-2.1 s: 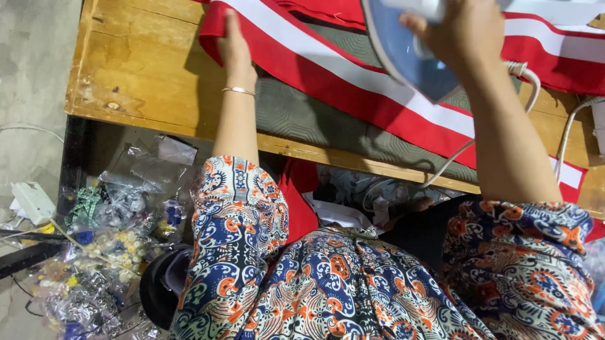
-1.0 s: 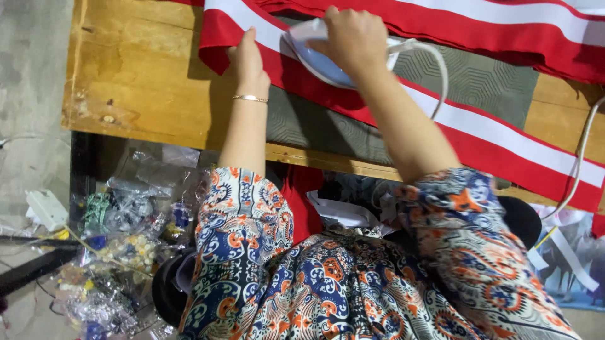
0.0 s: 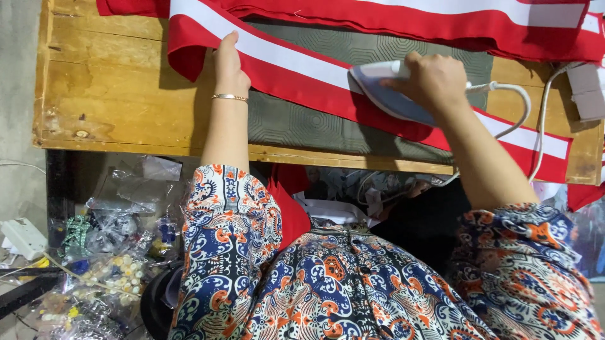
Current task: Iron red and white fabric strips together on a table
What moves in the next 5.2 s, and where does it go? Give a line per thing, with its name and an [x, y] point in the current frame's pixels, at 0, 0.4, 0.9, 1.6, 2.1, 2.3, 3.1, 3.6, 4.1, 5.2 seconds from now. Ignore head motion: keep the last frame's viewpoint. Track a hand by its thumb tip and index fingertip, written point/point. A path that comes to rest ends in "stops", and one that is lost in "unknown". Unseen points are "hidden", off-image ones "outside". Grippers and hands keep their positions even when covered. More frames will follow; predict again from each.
blue and white steam iron: [399, 91] [333, 64] [331, 86] [371, 90] [317, 77] [373, 89] [399, 107] [343, 78] [429, 106] [371, 93]
red fabric strip with white stripe: [326, 83] [297, 78] [283, 77] [308, 86] [315, 107] [320, 90] [294, 81] [289, 78] [302, 78] [300, 79]
left hand: [234, 32]/[233, 35] [229, 32]/[231, 37] [213, 32]/[222, 31] [231, 36]/[237, 53] [246, 48]/[248, 48] [250, 72]/[237, 75] [239, 61]/[238, 71] [259, 77]/[255, 98] [258, 76]/[255, 99] [255, 75]/[247, 90]
right hand: [381, 87]/[414, 70] [315, 52]/[343, 39] [310, 79]/[339, 61] [354, 88]/[384, 68] [295, 67]/[325, 52] [352, 80]/[380, 70] [381, 102]/[413, 86] [321, 69]/[351, 60] [408, 100]/[442, 91] [351, 84]/[379, 74]

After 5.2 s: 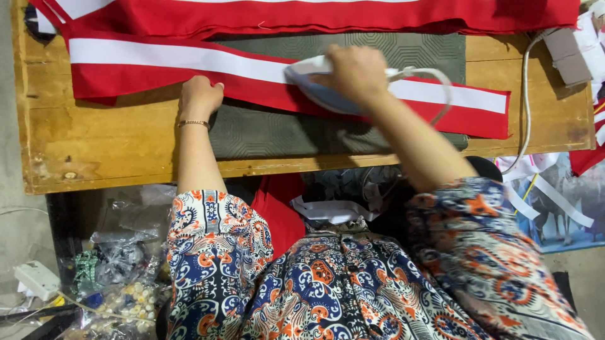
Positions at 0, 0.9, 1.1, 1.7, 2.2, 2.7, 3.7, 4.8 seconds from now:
blue and white steam iron: [333, 84] [315, 72] [308, 68] [293, 76] [295, 76] [319, 79] [348, 105] [325, 91]
red fabric strip with white stripe: [265, 80] [256, 82] [254, 81] [245, 78] [250, 78] [253, 72] [231, 77] [240, 79]
left hand: [219, 84]/[214, 100] [218, 82]/[213, 98] [218, 81]/[212, 97] [219, 82]/[213, 96] [221, 80]/[213, 89] [219, 60]/[216, 70] [193, 69]/[188, 70] [248, 80]/[239, 75]
right hand: [312, 78]/[338, 64] [298, 66]/[326, 48] [289, 64]/[315, 43] [275, 75]/[299, 50] [279, 70]/[303, 50] [304, 76]/[330, 57] [330, 103]/[361, 84] [308, 89]/[336, 70]

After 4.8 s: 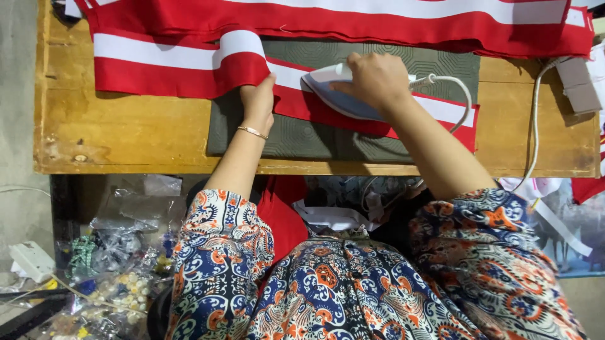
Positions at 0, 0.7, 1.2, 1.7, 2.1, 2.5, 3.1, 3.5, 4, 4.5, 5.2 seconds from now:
blue and white steam iron: [348, 91] [334, 79] [418, 103] [397, 99] [355, 91] outside outside [561, 49] [559, 85] [550, 76] [546, 105]
red fabric strip with white stripe: [265, 72] [268, 67] [268, 70] [266, 71] [249, 71] [249, 52] [258, 58] [261, 67] [277, 71] [281, 58] [281, 50]
left hand: [273, 73]/[264, 69] [266, 61]/[260, 57] [258, 53]/[261, 53] [247, 48]/[250, 49] [200, 47]/[190, 57] [205, 21]/[204, 29] [213, 23]/[223, 37] [212, 33]/[223, 36] [204, 58]/[214, 53] [219, 35]/[230, 26] [169, 28]/[185, 27]
right hand: [332, 87]/[361, 71] [313, 68]/[343, 63] [394, 94]/[429, 88] [374, 98]/[410, 84] [342, 86]/[370, 65] outside outside [558, 45]/[587, 42] [519, 101]/[556, 98] [491, 101]/[517, 103] [382, 70]/[374, 74]

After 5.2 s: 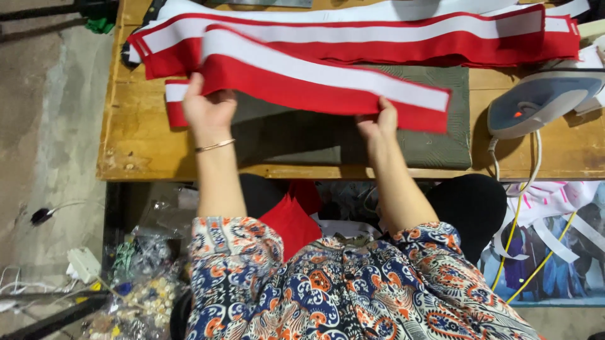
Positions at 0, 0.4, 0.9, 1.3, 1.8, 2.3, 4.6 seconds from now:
red fabric strip with white stripe: [288, 79] [283, 24] [326, 69] [334, 56] [328, 51] hidden [319, 25]
left hand: [197, 67]/[210, 67] [108, 19]/[113, 10] [197, 60]/[167, 57] [198, 55]/[178, 27] [209, 62]/[173, 37] [288, 75]/[287, 72] [93, 23]/[101, 16]
right hand: [383, 90]/[376, 95] outside [454, 50]/[477, 51] [448, 50]/[482, 34] [425, 55]/[438, 43] [309, 132]/[308, 128] [377, 70]/[377, 64]

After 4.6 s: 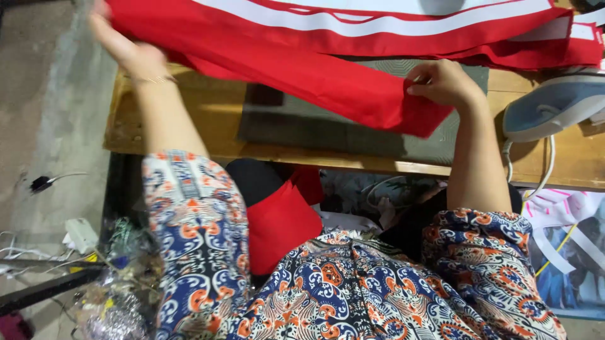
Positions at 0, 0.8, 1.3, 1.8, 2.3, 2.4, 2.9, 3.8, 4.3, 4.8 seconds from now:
plain red fabric strip: [269, 64] [249, 68] [277, 96] [287, 91] [281, 87] stops
white fabric strip: hidden hidden hidden hidden hidden hidden [375, 4] outside [313, 61] [331, 102]
left hand: [125, 17]/[134, 10] [89, 13]/[97, 1] [236, 90]/[233, 95] [246, 96]/[224, 97] [353, 16]/[354, 6] [380, 14]/[382, 4] [403, 7]/outside outside [317, 50]/[316, 54] [326, 113]/[329, 100]
right hand: [411, 89]/[410, 82] [433, 120]/[458, 104] [432, 121]/[446, 122] [440, 120]/[459, 104] [444, 115]/[456, 104] [447, 115]/[457, 104] [453, 110]/[460, 96] [446, 113]/[455, 98] [431, 108]/[441, 100] [390, 60]/[382, 63]

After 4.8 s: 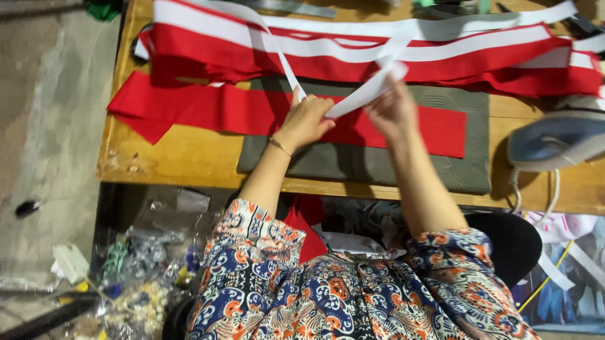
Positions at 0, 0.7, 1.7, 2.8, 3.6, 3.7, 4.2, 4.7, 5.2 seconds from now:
white fabric strip: [331, 111] [298, 103] [258, 94] [255, 85] [257, 85] [256, 85] [256, 84] [256, 83] [254, 89]
left hand: [326, 121]/[328, 109] [347, 110]/[334, 120] [272, 92]/[261, 92] [270, 98]/[262, 100] [271, 97]/[263, 99] [272, 96]/[263, 98] [271, 96]/[263, 95] [269, 96]/[251, 88] [317, 99]/[298, 89]
right hand: [389, 72]/[381, 75] [383, 76]/[382, 67] [444, 122]/[448, 119] [453, 124]/[464, 123] [452, 124]/[463, 124] [452, 124]/[462, 124] [451, 122]/[462, 122] [449, 121]/[459, 122] [442, 120]/[452, 121]

